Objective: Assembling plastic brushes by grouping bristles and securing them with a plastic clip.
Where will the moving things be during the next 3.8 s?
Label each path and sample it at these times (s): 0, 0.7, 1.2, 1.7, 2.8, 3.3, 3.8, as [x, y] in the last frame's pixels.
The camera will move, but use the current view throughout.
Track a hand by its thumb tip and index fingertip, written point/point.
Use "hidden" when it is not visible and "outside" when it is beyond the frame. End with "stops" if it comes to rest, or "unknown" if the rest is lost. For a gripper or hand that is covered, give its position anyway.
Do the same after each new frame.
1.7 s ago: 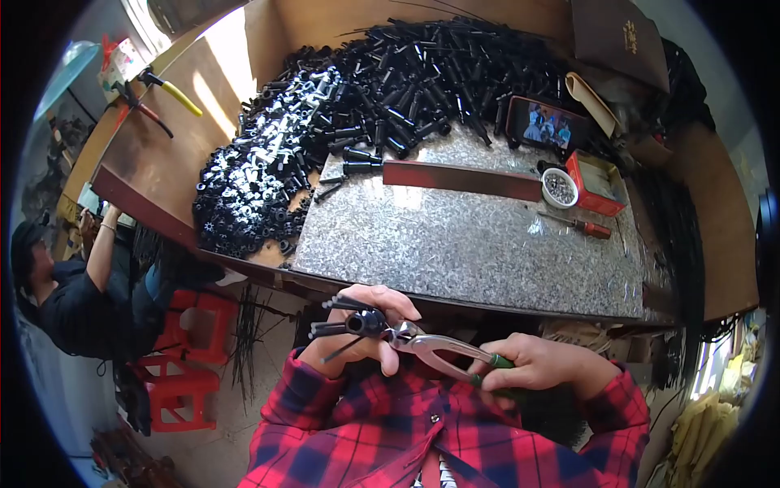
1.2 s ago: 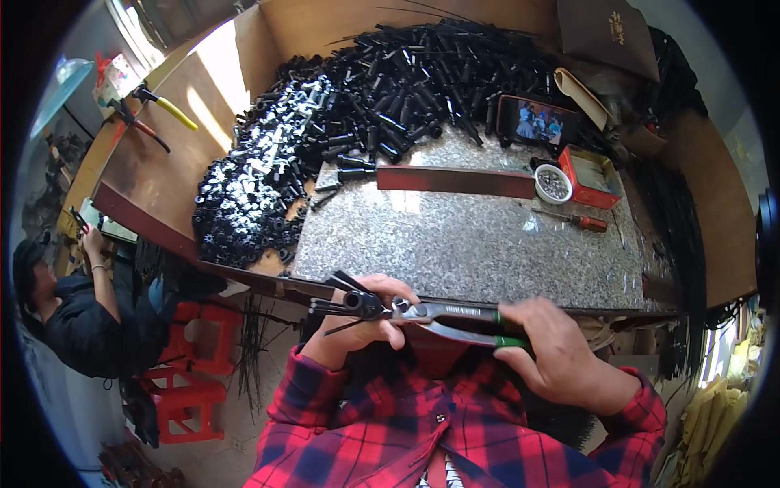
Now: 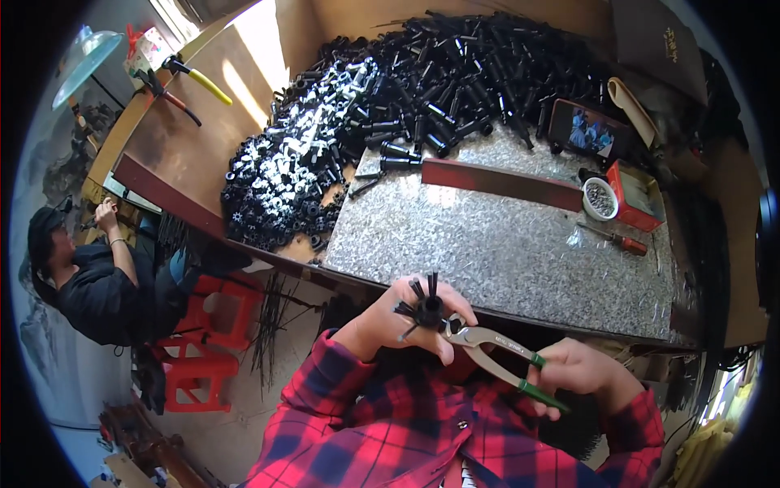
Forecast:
green-handled pincers: [502, 357] [499, 326] [495, 326] [496, 324] [487, 343] [480, 369] [468, 377]
bundle of black rods with plastic sleeve: [424, 311] [427, 298] [419, 293] [422, 292] [345, 269] hidden hidden
left hand: [450, 365]/[467, 322] [460, 354]/[466, 300] [445, 354]/[462, 290] [452, 351]/[460, 295] [389, 287]/[388, 250] [386, 261]/[383, 262] [378, 257]/[381, 268]
right hand: [537, 381]/[533, 393] [538, 354]/[517, 316] [528, 355]/[510, 326] [518, 348]/[514, 325] [527, 335]/[529, 329] [495, 373]/[503, 370] [468, 380]/[474, 373]

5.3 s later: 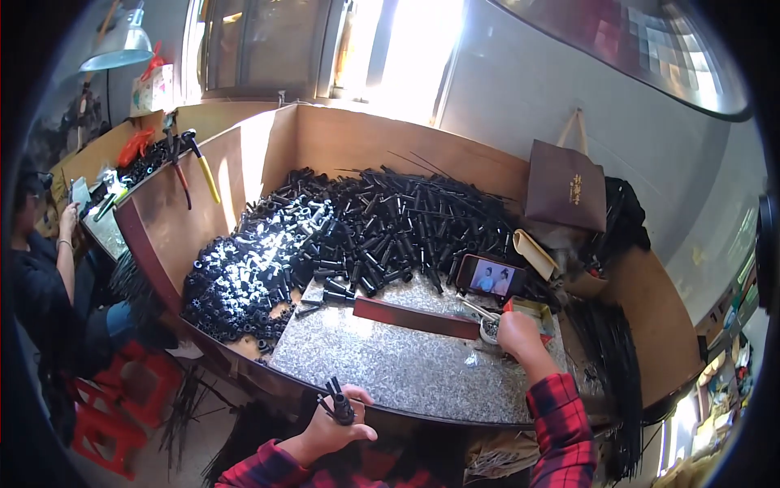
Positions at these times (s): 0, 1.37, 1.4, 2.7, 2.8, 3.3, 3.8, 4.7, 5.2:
green-handled pincers: [485, 312] [486, 303] [485, 304] [427, 388] [427, 389] [424, 399] [387, 385] [389, 414] [385, 416]
bundle of black rods with plastic sleeve: [340, 406] [328, 401] [327, 402] [358, 402] [359, 402] [356, 404] [302, 388] [315, 392] [314, 390]
left hand: [377, 436]/[367, 403] [368, 429]/[357, 395] [367, 429]/[357, 396] [394, 432]/[375, 385] [393, 433]/[374, 386] [391, 435]/[374, 387] [329, 429]/[347, 375] [351, 436]/[359, 401] [362, 431]/[355, 398]
right hand: [508, 328]/[508, 329] [497, 322]/[504, 320] [498, 322]/[504, 320] [376, 408]/[376, 405] [375, 408]/[376, 405] [371, 413]/[371, 409] [380, 428]/[381, 397] [422, 420]/[401, 384] [419, 426]/[401, 390]

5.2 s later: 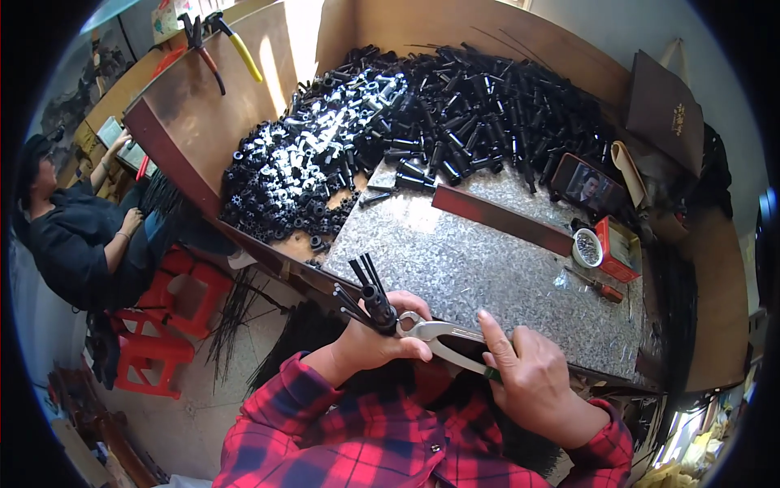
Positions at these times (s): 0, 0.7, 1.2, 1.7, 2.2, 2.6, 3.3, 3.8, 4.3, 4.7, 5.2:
green-handled pincers: [457, 343] [460, 358] [480, 326] [520, 280] stops
bundle of black rods with plastic sleeve: [375, 306] [385, 318] [358, 286] [405, 318] [445, 343] [585, 424] [478, 346] [456, 327] [474, 357] [501, 382] [499, 366]
left hand: [431, 366]/[425, 318] [438, 361]/[433, 336] [416, 333]/[419, 283] [284, 261]/[292, 277] [223, 194]/[262, 229] [315, 259]/[369, 282] [445, 380]/[459, 369] [491, 351]/[495, 283] [488, 296]/[499, 271] [498, 348]/[498, 338] [548, 352]/[539, 335]
right hand: [495, 362]/[486, 315] [512, 380]/[490, 342] [502, 362]/[502, 310] [402, 404]/[401, 383] [419, 406]/[416, 369] [549, 415]/[534, 415] [464, 376]/[475, 380] [415, 369]/[430, 374] [436, 385]/[448, 369] [491, 400]/[482, 383] [497, 361]/[508, 346]

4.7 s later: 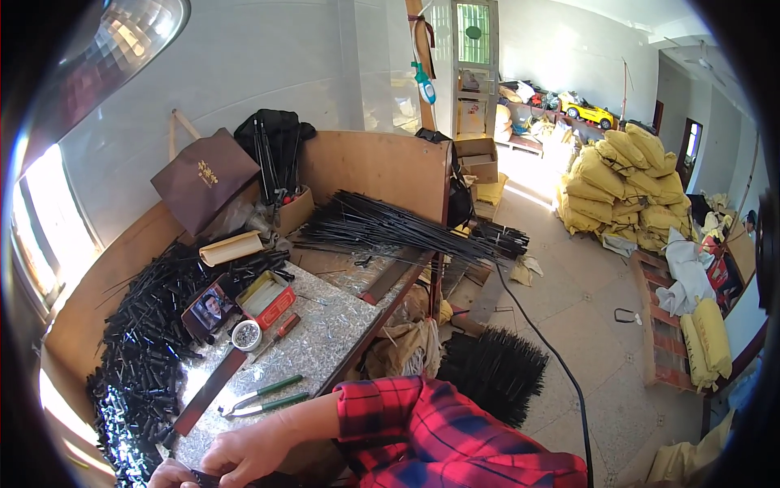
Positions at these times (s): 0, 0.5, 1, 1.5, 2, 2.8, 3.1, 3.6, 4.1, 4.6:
bundle of black rods with plastic sleeve: [225, 481] [225, 475] [224, 469] [218, 467] [221, 478] [242, 445] [231, 441] [234, 447] [222, 449] [214, 453]
small black plastic cap: hidden hidden hidden hidden hidden hidden hidden outside outside [153, 464]
left hand: [187, 478]/[190, 474] [191, 460]/[189, 457] [175, 447]/[183, 446] [163, 445]/[167, 451] [163, 451]/[165, 447] outside outside outside outside [157, 474]/[147, 464]
right hand: outside/[234, 487] [225, 473]/[224, 462] [212, 442]/[214, 443] [200, 437]/[194, 427] [193, 444]/[189, 430] [210, 418]/[205, 410] [205, 416]/[200, 399] [211, 421]/[208, 410] [209, 437]/[205, 426] [204, 448]/[196, 437]

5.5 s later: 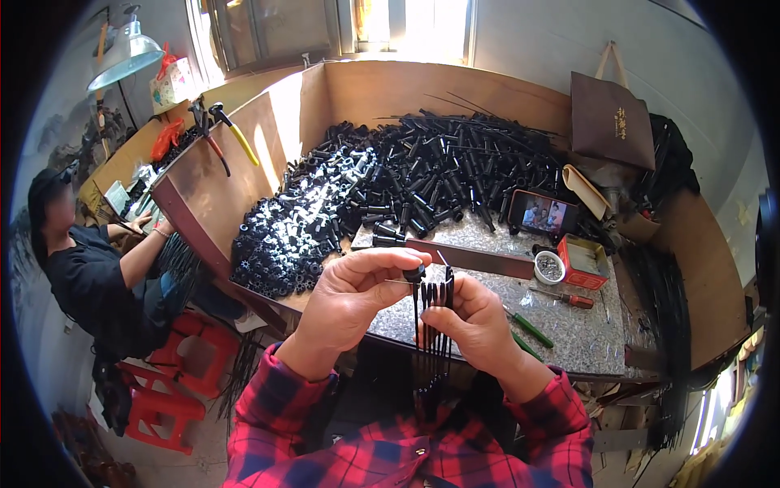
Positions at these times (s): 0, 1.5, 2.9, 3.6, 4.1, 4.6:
green-handled pincers: [522, 332] [522, 332] [522, 332] [522, 332] [529, 316] [506, 307]
bundle of black rods with plastic sleeve: [433, 335] [431, 347] [428, 339] [386, 322] [405, 328] [392, 348]
small black plastic cap: [414, 273] [423, 301] [413, 300] [383, 308] [403, 319] [390, 342]
left hand: [404, 290]/[411, 257] [408, 310]/[409, 295] [416, 314]/[418, 286] [403, 304]/[392, 293] [425, 321]/[417, 320] [416, 343]/[403, 335]
right hand: [425, 311]/[428, 298] [426, 321]/[410, 311] [418, 327]/[425, 319] [421, 348]/[437, 342] [491, 336]/[509, 330] [492, 345]/[513, 338]

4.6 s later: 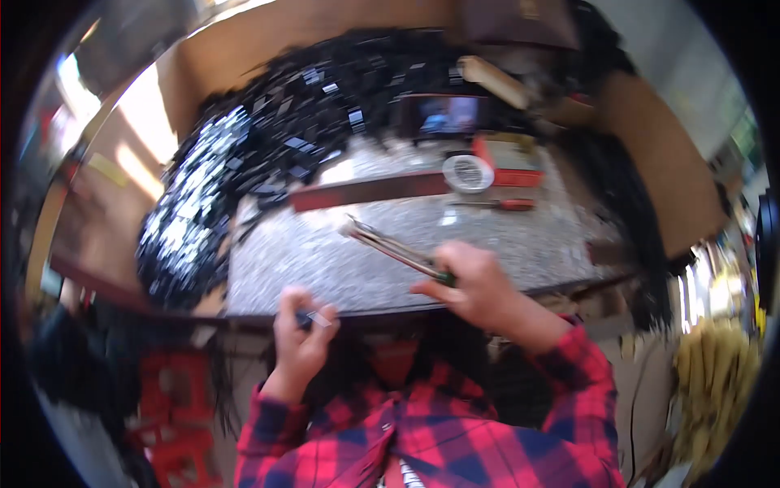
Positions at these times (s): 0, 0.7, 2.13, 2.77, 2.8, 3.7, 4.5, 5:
green-handled pincers: [402, 254] [390, 289] [405, 339] [398, 332] [401, 330] [444, 167] [406, 244] [379, 330]
bundle of black rods with plastic sleeve: [307, 326] [335, 318] [351, 341] [337, 337] [337, 336] [332, 348] [339, 339] [338, 347]
small black plastic cap: [302, 320] [329, 312] [346, 336] [331, 334] [332, 334] [328, 343] [335, 334] [333, 342]
left hand: [333, 310]/[313, 307] [382, 316]/[338, 285] [389, 371]/[368, 325] [383, 356]/[357, 313] [382, 355]/[356, 311] [379, 367]/[338, 305] [386, 357]/[341, 293] [385, 367]/[340, 297]
right hand: [421, 289]/[444, 273] [425, 289]/[431, 261] [458, 349]/[424, 322] [419, 346]/[428, 333] [423, 338]/[433, 326] [480, 176]/[481, 174] [387, 278]/[391, 276] [349, 353]/[345, 329]

